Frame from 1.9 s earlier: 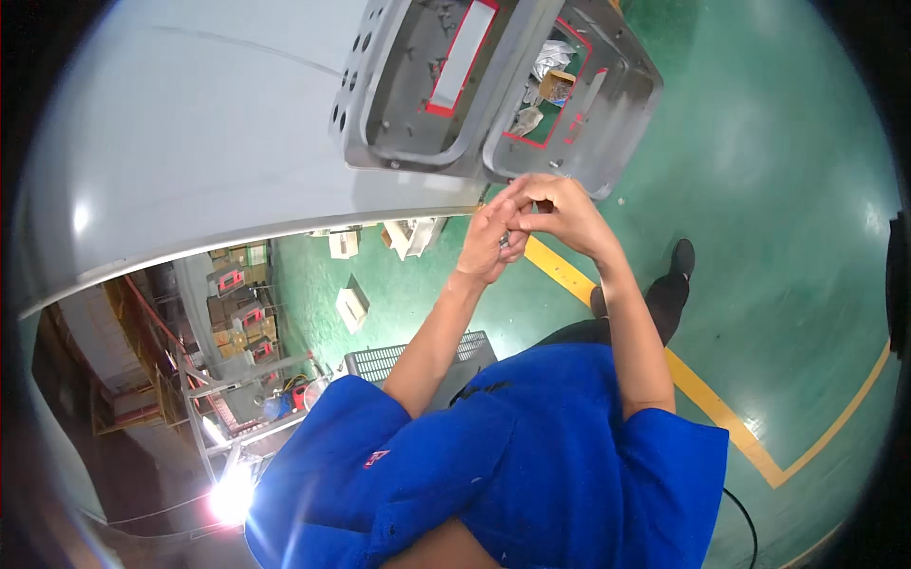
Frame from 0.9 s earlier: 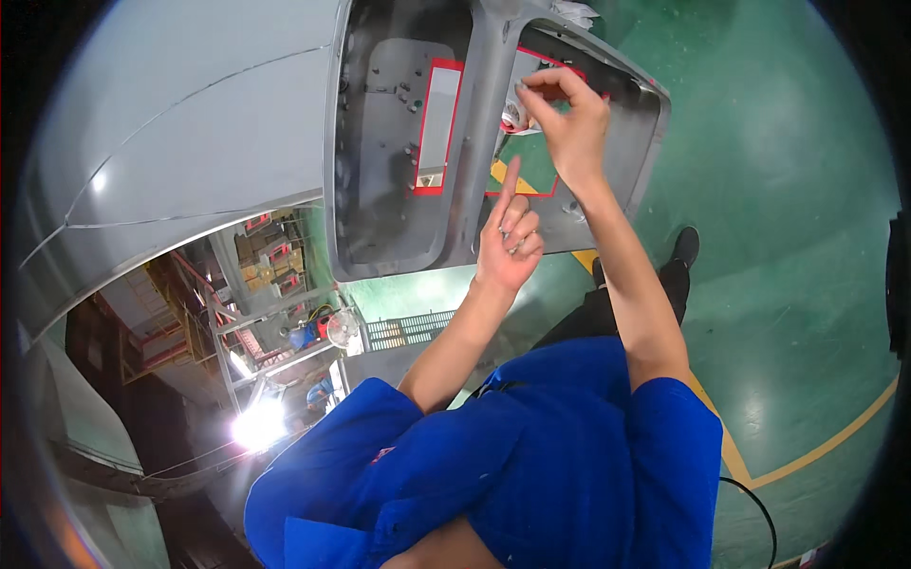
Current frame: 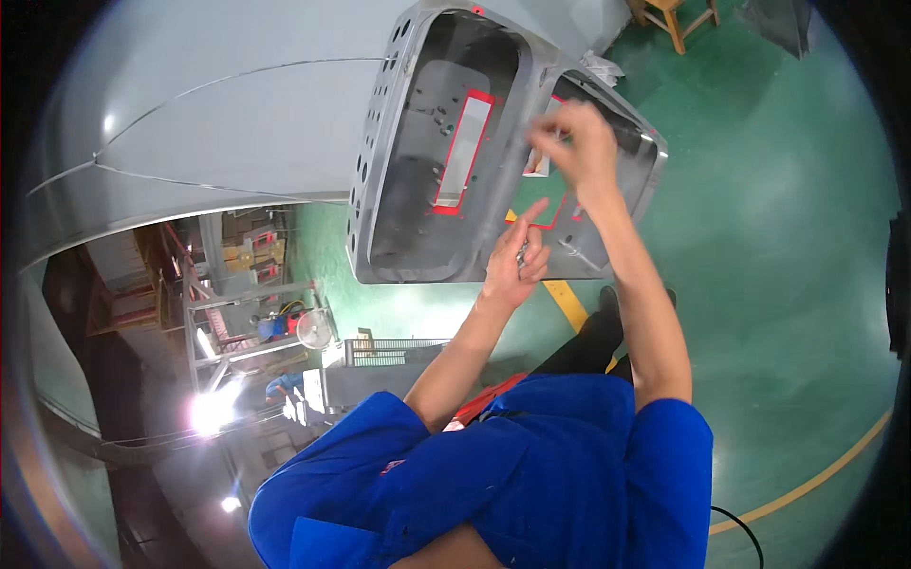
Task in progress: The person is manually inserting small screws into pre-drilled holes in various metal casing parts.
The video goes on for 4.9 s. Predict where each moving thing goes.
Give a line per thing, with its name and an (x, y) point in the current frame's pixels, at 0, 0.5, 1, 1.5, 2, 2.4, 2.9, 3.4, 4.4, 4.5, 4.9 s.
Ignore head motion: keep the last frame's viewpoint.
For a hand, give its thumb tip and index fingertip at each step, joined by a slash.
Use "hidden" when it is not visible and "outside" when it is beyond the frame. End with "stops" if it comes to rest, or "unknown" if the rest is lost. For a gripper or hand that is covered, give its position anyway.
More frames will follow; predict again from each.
handful of small silver screws: (521, 259) (570, 254) (577, 210) (557, 201) (576, 209) (567, 197) (548, 215) (599, 211) (600, 203) (594, 204) (592, 205)
small silver screw: hidden hidden (628, 118) (604, 117) hidden hidden hidden hidden hidden hidden hidden
small silver screw: hidden hidden hidden hidden hidden (537, 98) (476, 37) (467, 55) (448, 91) stops
left hand: (519, 217)/(542, 201) (558, 206)/(597, 205) (567, 174)/(584, 166) (550, 173)/(553, 198) (552, 169)/(582, 161) (550, 164)/(568, 149) (535, 185)/(555, 174) (598, 177)/(616, 171) (601, 173)/(614, 172) (594, 172)/(604, 169) (592, 174)/(599, 172)
right hand: (538, 138)/(543, 129) (583, 240)/(591, 229) (631, 122)/(633, 118) (610, 116)/(614, 116) (577, 176)/(568, 164) (539, 93)/(542, 89) (480, 33)/(490, 31) (589, 125)/(597, 123) (657, 160)/(658, 164) (653, 168)/(653, 171) (647, 184)/(648, 179)

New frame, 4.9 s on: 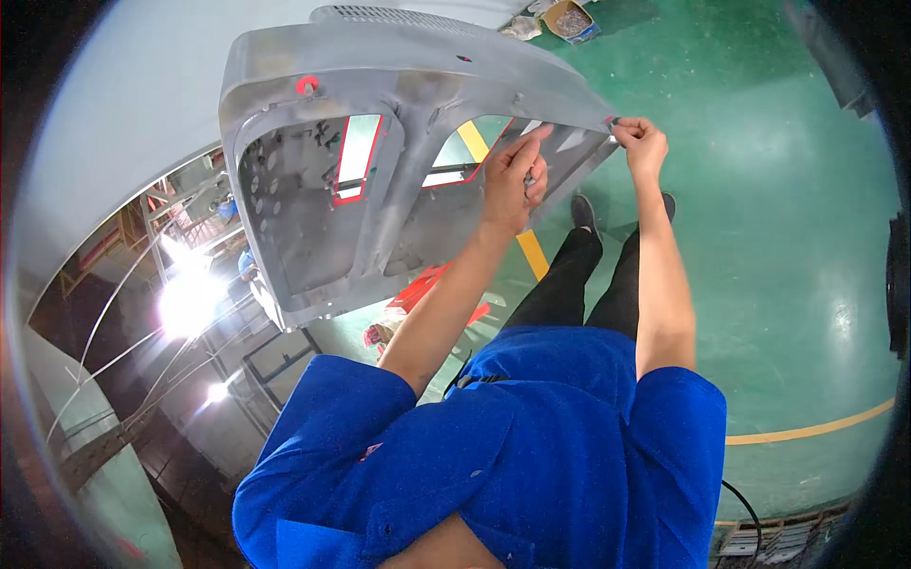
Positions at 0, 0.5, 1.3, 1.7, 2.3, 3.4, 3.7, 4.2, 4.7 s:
handful of small silver screws: (528, 179) (497, 204) (516, 291) (514, 326) (512, 363) (425, 248) (424, 252) (423, 248) (423, 243)
small silver screw: hidden hidden hidden hidden hidden (539, 215) (549, 205) (545, 195) (541, 186)
left hand: (534, 141)/(548, 131) (499, 166)/(515, 147) (527, 253)/(545, 244) (544, 316)/(551, 325) (512, 348)/(519, 354) (421, 235)/(430, 216) (420, 238)/(431, 224) (419, 233)/(435, 211) (422, 230)/(437, 213)
right hand: (617, 129)/(620, 123) (619, 118)/(620, 114) (602, 168)/(601, 161) (528, 361)/(518, 352) (484, 397)/(477, 397) (542, 216)/(545, 216) (549, 204)/(551, 206) (551, 195)/(553, 195) (539, 190)/(544, 186)

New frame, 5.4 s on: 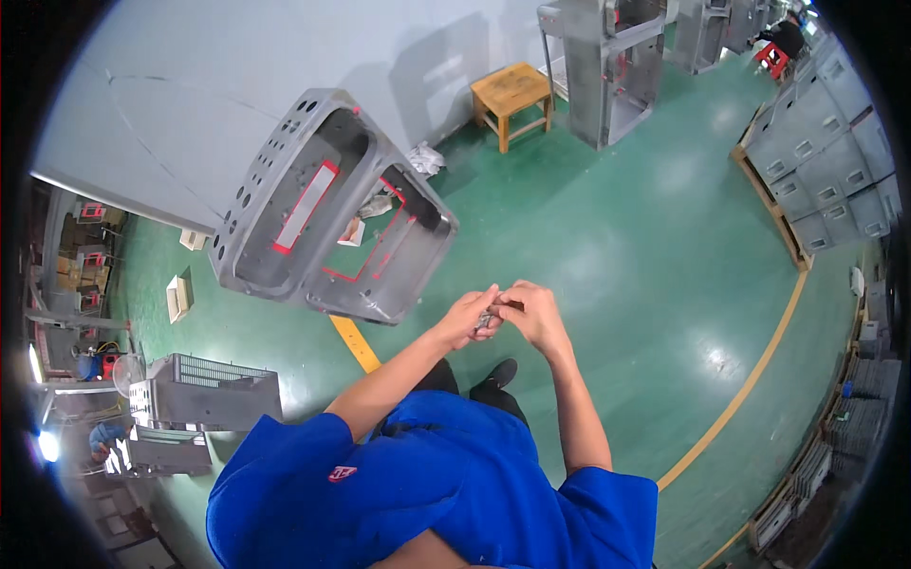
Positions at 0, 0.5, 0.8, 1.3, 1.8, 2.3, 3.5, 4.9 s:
handful of small silver screws: (484, 320) (555, 196) (570, 135) (586, 61) (589, 54) (579, 100) (567, 82) (657, 99)
small silver screw: hidden (565, 173) (591, 128) (607, 25) (602, 20) hidden hidden hidden
left hand: (493, 286)/(505, 308) (560, 173)/(564, 190) (590, 121)/(589, 138) (582, 45)/(589, 55) (590, 36)/(595, 47) (590, 90)/(585, 102) (581, 69)/(576, 76) (656, 88)/(660, 100)
right hand: (499, 307)/(501, 303) (570, 179)/(576, 177) (595, 125)/(598, 127) (611, 28)/(612, 26) (605, 23)/(609, 21) (592, 93)/(595, 94) (585, 143)/(585, 145) (666, 96)/(667, 95)

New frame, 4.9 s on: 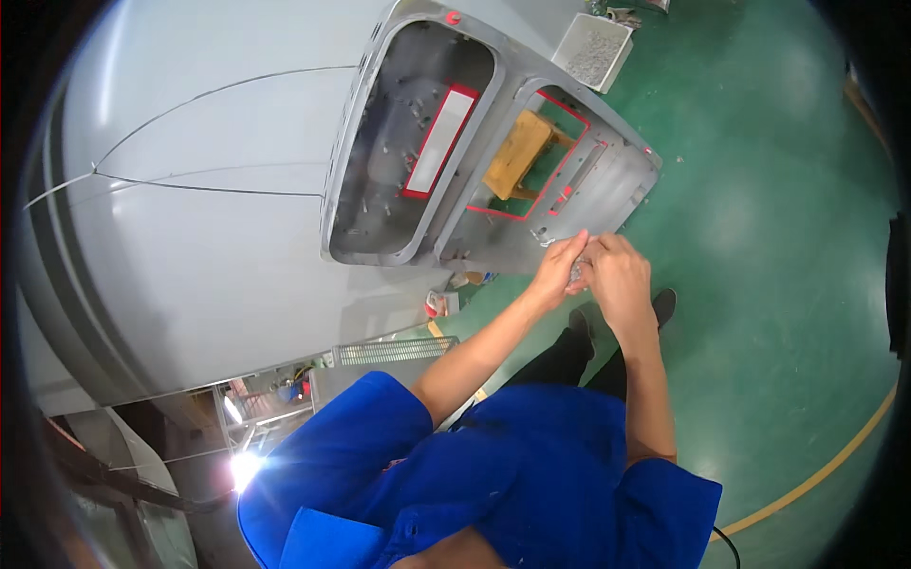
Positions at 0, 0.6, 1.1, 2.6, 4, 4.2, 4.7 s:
handful of small silver screws: (576, 270) (593, 272) (525, 273) (506, 291) (480, 309) (476, 309) (467, 309)
small silver screw: hidden (612, 245) (578, 77) (580, 80) hidden hidden hidden
small silver screw: hidden hidden hidden hidden (503, 240) (510, 176) (544, 186)
left hand: (580, 233)/(593, 256) (603, 236)/(613, 254) (529, 243)/(539, 255) (513, 265)/(525, 265) (480, 277)/(488, 300) (476, 283)/(492, 285) (472, 275)/(486, 270)
right hand: (588, 266)/(592, 259) (622, 238)/(625, 238) (584, 78)/(587, 74) (583, 81)/(588, 79) (513, 244)/(511, 239) (520, 182)/(519, 173) (555, 194)/(554, 193)

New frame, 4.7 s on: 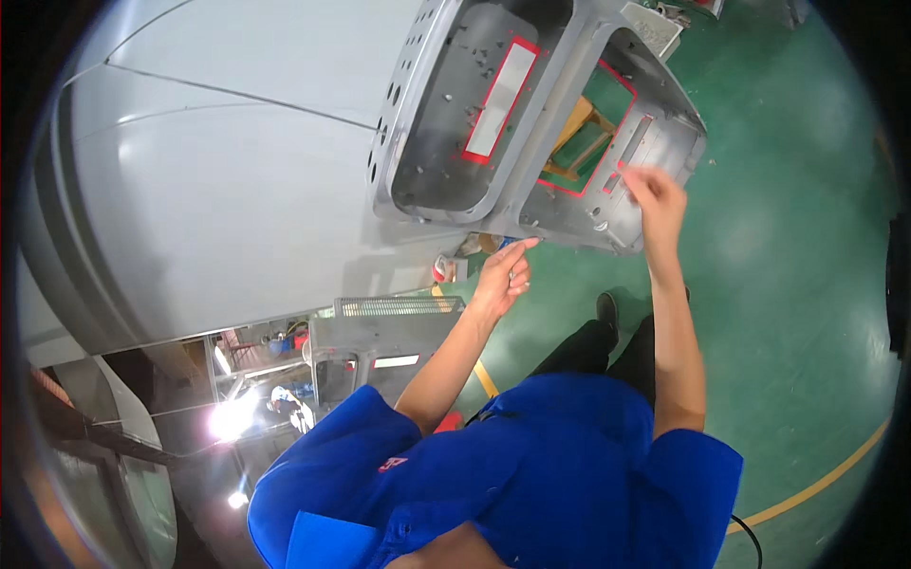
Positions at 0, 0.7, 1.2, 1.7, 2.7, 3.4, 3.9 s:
handful of small silver screws: (510, 282) (506, 289) (492, 274) (493, 272) (502, 297) (679, 358) (798, 297)
small silver screw: (619, 166) (544, 155) (496, 150) (465, 148) hidden hidden hidden
left hand: (521, 246)/(534, 242) (510, 260)/(523, 246) (480, 239)/(480, 223) (487, 238)/(490, 236) (506, 265)/(520, 251) (691, 307)/(714, 330) (803, 242)/(811, 283)
right hand: (629, 177)/(628, 175) (673, 321)/(672, 322) (506, 148)/(508, 140) (479, 147)/(476, 141) (561, 215)/(567, 209) (686, 352)/(693, 333) (817, 274)/(822, 265)

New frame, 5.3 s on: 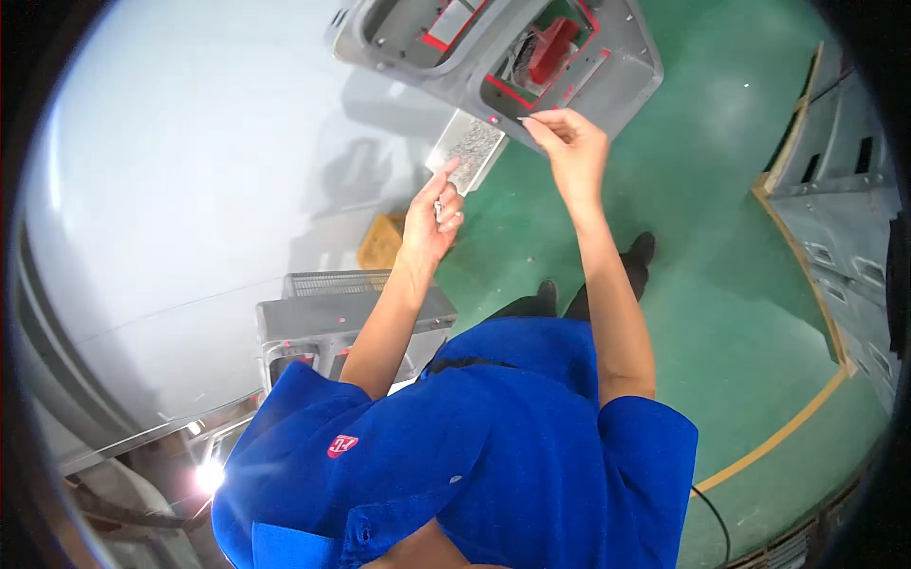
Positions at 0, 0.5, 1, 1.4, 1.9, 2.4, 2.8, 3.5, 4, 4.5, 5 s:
handful of small silver screws: (438, 211) (446, 160) (445, 158) (446, 158) (449, 158) (531, 136) (531, 135) (478, 155) (423, 125) hidden hidden
small silver screw: (521, 119) (551, 27) outside outside hidden hidden hidden hidden hidden hidden hidden
small silver screw: hidden hidden hidden hidden hidden hidden hidden (512, 122) (469, 33) outside outside
left hand: (441, 178)/(455, 163) (446, 123)/(441, 114) (444, 123)/(442, 115) (446, 122)/(444, 113) (446, 120)/(449, 116) (535, 90)/(560, 97) (519, 91)/(562, 128) (489, 117)/(505, 130) (419, 95)/(423, 105) (413, 91)/(414, 101) (410, 91)/(412, 103)
right hand: (531, 123)/(534, 120) (556, 35)/(558, 30) outside outside outside (556, 68)/(552, 64) (533, 112)/(536, 101) (530, 129)/(523, 117) (517, 11)/(520, 9) outside outside

